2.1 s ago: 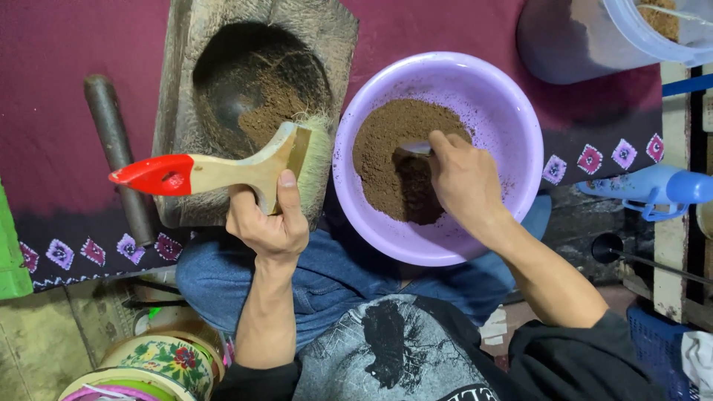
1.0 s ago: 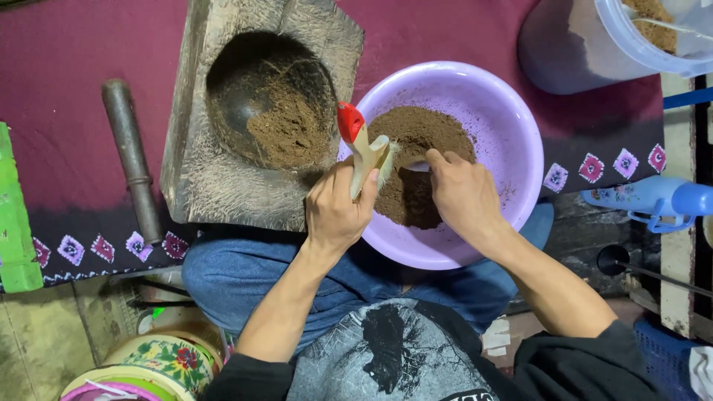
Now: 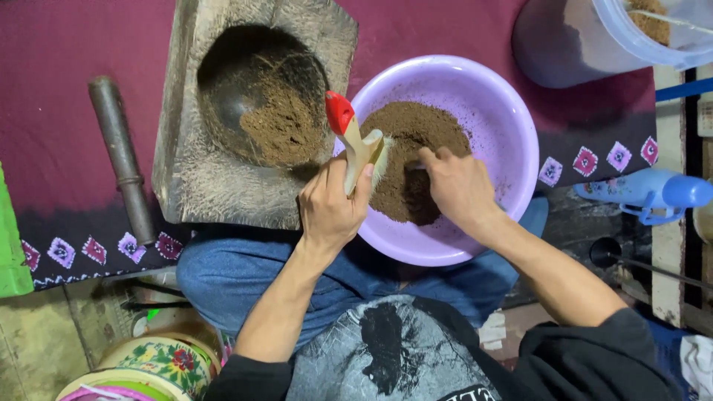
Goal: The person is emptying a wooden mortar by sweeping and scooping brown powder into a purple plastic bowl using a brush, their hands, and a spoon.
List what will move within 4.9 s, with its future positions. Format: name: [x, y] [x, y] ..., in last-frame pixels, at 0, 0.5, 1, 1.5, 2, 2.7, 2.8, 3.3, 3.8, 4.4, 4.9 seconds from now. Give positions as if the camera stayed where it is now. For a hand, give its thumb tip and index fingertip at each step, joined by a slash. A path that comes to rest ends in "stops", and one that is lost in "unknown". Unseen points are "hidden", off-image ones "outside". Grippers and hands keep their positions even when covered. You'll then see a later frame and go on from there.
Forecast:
wide paintbrush with red-tipped handle: [355, 141] [353, 141] [356, 143] [356, 141] [348, 145] [220, 209] [151, 272] [90, 260] [89, 256] [107, 245] [99, 239]
metal spoon: [421, 166] [437, 161] [436, 173] [437, 159] [419, 153] [408, 96] [345, 81] [300, 106] [277, 118] [290, 106] [424, 133]
left hand: [373, 167]/[354, 164] [370, 167]/[351, 160] [371, 168]/[354, 162] [372, 167]/[353, 166] [370, 166]/[350, 161] [276, 186]/[252, 190] [203, 232]/[167, 211] [134, 222]/[81, 217] [132, 215]/[84, 209] [145, 210]/[106, 212] [140, 202]/[106, 200]
right hand: [437, 163]/[424, 159] [452, 160]/[444, 160] [451, 171]/[439, 166] [451, 158]/[444, 155] [430, 149]/[420, 146] [413, 107]/[408, 100] [362, 86]/[360, 87] [284, 84]/[271, 67] [288, 116]/[306, 114] [295, 116]/[301, 119] [432, 160]/[439, 139]

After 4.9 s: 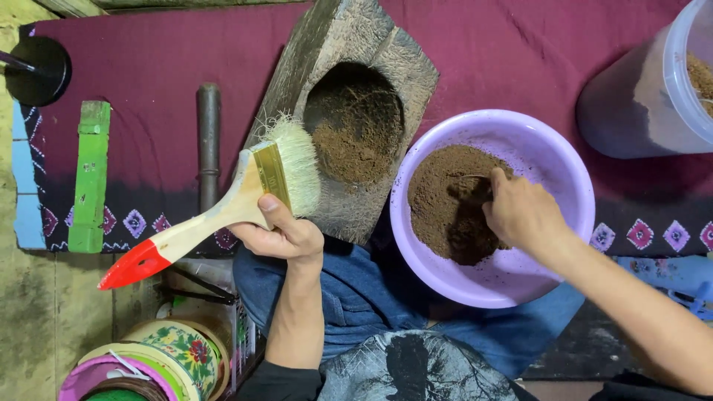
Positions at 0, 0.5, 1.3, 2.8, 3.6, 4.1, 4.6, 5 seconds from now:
wide paintbrush with red-tipped handle: [225, 212] [233, 225] [231, 225] [230, 209] [291, 231] [395, 202] [399, 201] [414, 199]
metal spoon: [486, 178] [443, 156] [368, 117] [362, 145] [510, 175] [541, 201] [527, 224] [527, 224]
left hand: [264, 187]/[236, 180] [267, 209]/[234, 195] [269, 210]/[237, 190] [268, 191]/[252, 182] [330, 208]/[286, 183] [423, 208]/[405, 201] [424, 209]/[409, 208] [434, 210]/[416, 214]
right hand: [490, 204]/[498, 186] [369, 120]/[352, 110] [375, 122]/[370, 118] [381, 141]/[395, 150] [514, 192]/[525, 180] [560, 212]/[554, 195] [529, 215]/[563, 217] [511, 224]/[522, 197]

